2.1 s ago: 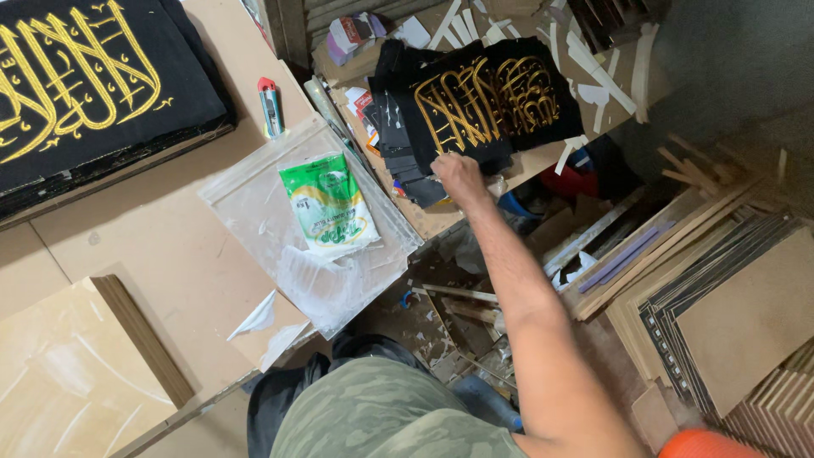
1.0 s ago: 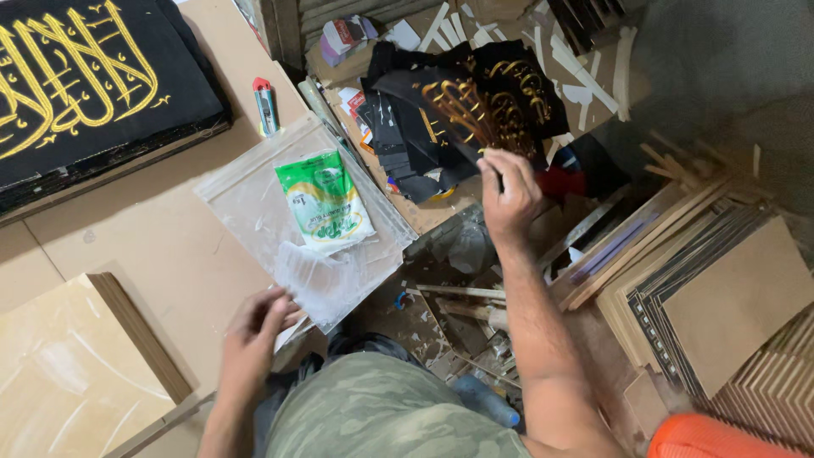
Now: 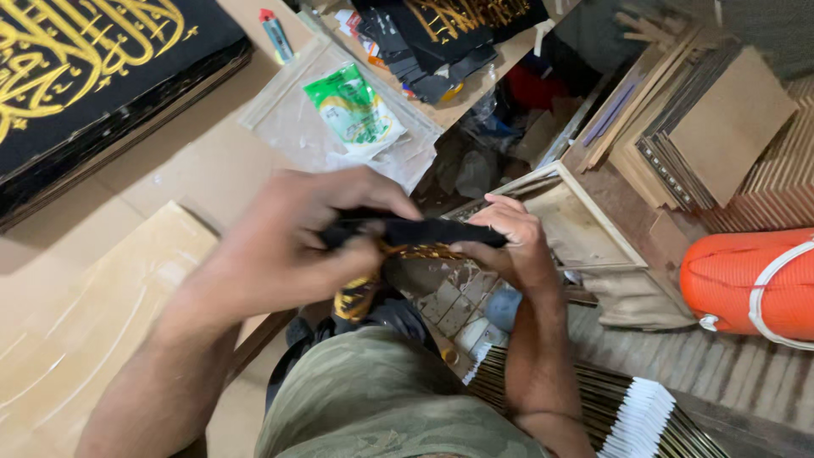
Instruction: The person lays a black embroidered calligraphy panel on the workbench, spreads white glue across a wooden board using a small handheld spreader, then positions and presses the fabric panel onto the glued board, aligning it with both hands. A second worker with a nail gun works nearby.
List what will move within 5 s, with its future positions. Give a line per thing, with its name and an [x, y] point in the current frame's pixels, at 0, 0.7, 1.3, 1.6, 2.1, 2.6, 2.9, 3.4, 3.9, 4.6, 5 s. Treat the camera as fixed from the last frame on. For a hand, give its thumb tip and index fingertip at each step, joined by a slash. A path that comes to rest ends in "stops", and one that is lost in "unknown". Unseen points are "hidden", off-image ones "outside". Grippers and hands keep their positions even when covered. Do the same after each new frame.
black fabric panel with gold calligraphy: [407, 242] outside outside outside outside [55, 402] [45, 395] [43, 393] [38, 393] [41, 398] [51, 390]
left hand: [362, 250]/[398, 217] outside outside outside outside outside outside outside outside outside outside
right hand: [456, 246]/[468, 224] [404, 338]/[402, 329] [348, 384]/[346, 378] [324, 382]/[321, 376] [237, 316]/[239, 306] [132, 228]/[138, 222] [121, 217]/[126, 211] [119, 216]/[124, 208] [108, 214]/[118, 210] [174, 241]/[180, 233] [186, 238]/[189, 248]

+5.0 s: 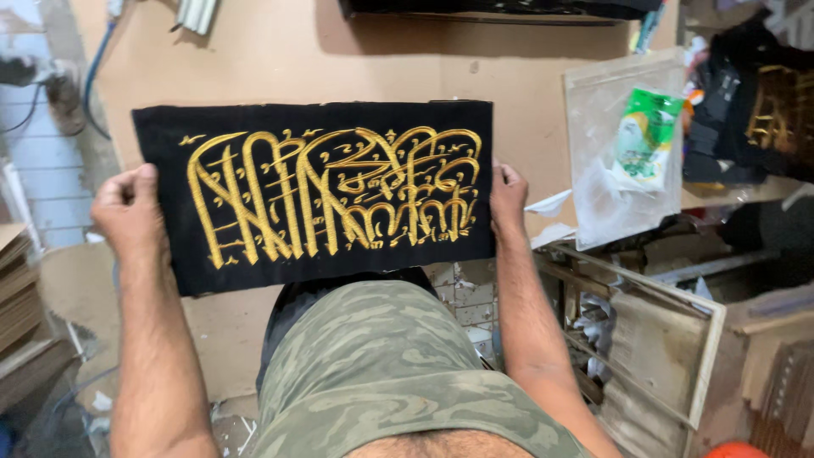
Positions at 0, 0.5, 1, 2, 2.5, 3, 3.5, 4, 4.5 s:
left hand: [150, 165]/[146, 170] [147, 163]/[143, 164] [203, 165]/[154, 139] [256, 181]/[174, 124] [255, 179]/[177, 124] [254, 180]/[175, 128] [252, 227]/[174, 183] [248, 228]/[168, 181] [245, 229]/[170, 184]
right hand: [495, 157]/[482, 163] [495, 155]/[481, 167] [480, 153]/[499, 133] [422, 168]/[465, 118] [251, 233]/[269, 149] [434, 188]/[486, 142] [433, 216]/[479, 171] [431, 215]/[479, 169] [279, 281]/[267, 218]

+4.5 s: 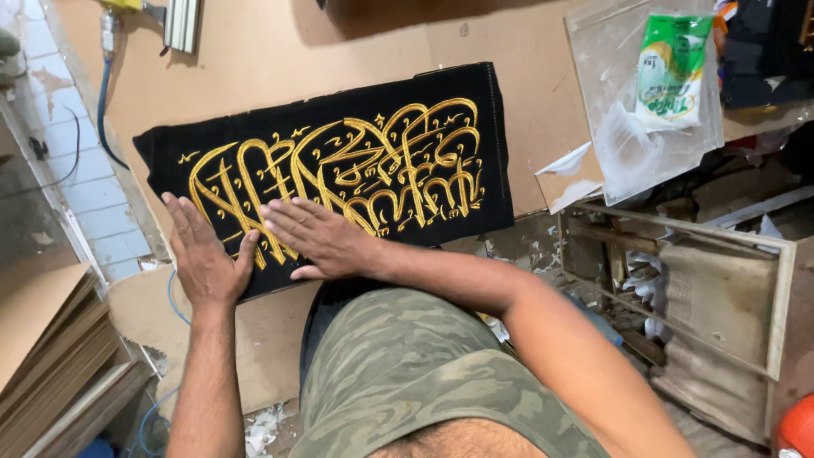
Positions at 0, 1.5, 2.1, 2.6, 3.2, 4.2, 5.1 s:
black fabric panel with gold calligraphy: [333, 178] [339, 187] [319, 184] [281, 189] [247, 198] [282, 188] [295, 191]
left hand: [257, 231]/[179, 198] [386, 259]/[388, 228] [380, 255]/[344, 225] [291, 274]/[232, 251] [251, 295]/[193, 267] [106, 135]/[120, 154] [107, 129]/[123, 150]
right hand: [296, 277]/[274, 216] [358, 190]/[354, 122] [324, 194]/[310, 132] [217, 201]/[187, 132] [117, 214]/[89, 127] [169, 270]/[164, 204] [244, 174]/[278, 98]

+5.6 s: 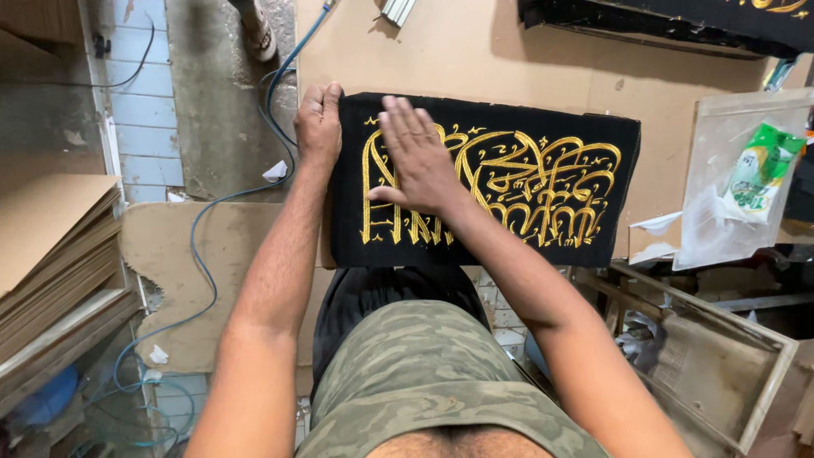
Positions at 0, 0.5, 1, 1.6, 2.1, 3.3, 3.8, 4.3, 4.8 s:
black fabric panel with gold calligraphy: [481, 183] [482, 186] [538, 197] [584, 215] [608, 222] [559, 238] [563, 246] outside outside
small square glue spreader: [655, 237] [655, 237] [655, 237] [655, 237] [655, 237] [658, 239] [708, 260] [742, 306] [798, 316]
left hand: [336, 77]/[334, 95] [335, 77]/[335, 98] [419, 191]/[371, 148] [473, 211]/[417, 167] [557, 278]/[544, 206] [503, 281]/[451, 274] [491, 291]/[485, 284] [697, 132]/[681, 126] [748, 17]/[716, 37]
right hand: [372, 186]/[401, 108] [356, 320]/[328, 261] [423, 248]/[451, 187] [592, 234]/[658, 204] [639, 157]/[696, 120] [670, 252]/[670, 257] [721, 282]/[712, 277] [753, 334]/[746, 325] [811, 337]/outside

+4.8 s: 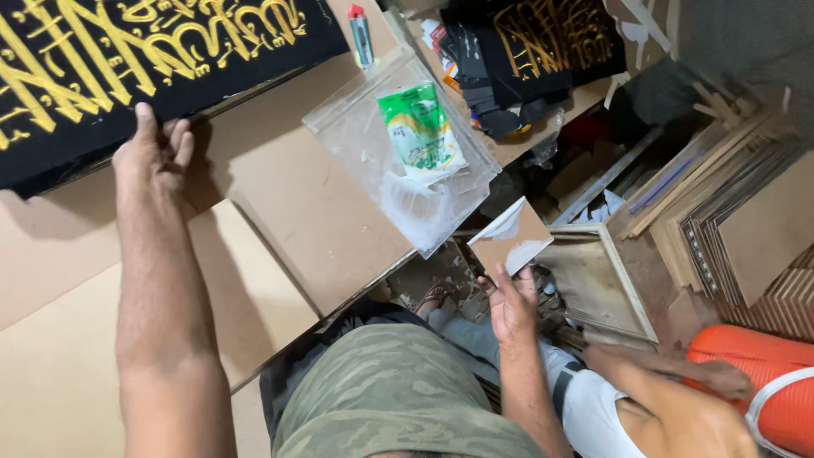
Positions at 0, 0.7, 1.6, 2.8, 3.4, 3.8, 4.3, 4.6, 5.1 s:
black fabric panel with gold calligraphy: [140, 57] [45, 262] stops
plain wooden board: [108, 356] [108, 356] [108, 356] [108, 356] [108, 356] [117, 363] [112, 369] [143, 363] [174, 335]
small square glue spreader: [510, 240] [422, 185] [426, 243] outside outside outside outside outside outside
left hand: [136, 96]/[158, 115] [380, 162]/[377, 155] [382, 149]/[379, 139] outside outside outside outside outside outside/[68, 435]
right hand: [502, 269]/[510, 253] [443, 193]/[431, 176] [440, 240]/[426, 232] outside outside outside outside outside outside

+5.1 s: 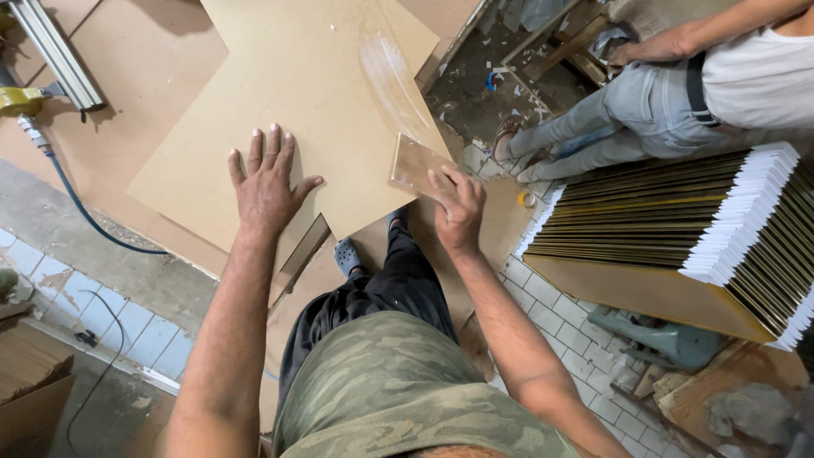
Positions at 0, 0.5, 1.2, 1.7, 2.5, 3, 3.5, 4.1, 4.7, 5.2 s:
plain wooden board: [324, 76] [319, 77] [325, 66] [374, 119] [314, 112] [285, 134] [289, 126] [288, 113] stops
small square glue spreader: [422, 169] [440, 158] [323, 243] [509, 208] [478, 8] outside [398, 25] [375, 57] outside [250, 170]
left hand: [324, 182]/[288, 135] [325, 183]/[289, 137] [307, 172]/[290, 137] [387, 226]/[374, 192] [328, 216]/[264, 199] [308, 243]/[244, 251] [307, 241]/[245, 247] [297, 237]/[246, 250] [195, 221]/[191, 226] [192, 224]/[189, 228]
right hand: [441, 202]/[430, 178] [445, 193]/[442, 183] [363, 240]/[353, 233] [522, 221]/[514, 212] [498, 9]/[486, 9] outside/[426, 2] [436, 41]/[418, 28] [393, 79]/[386, 72] [375, 13]/[377, 15] [282, 170]/[281, 172]

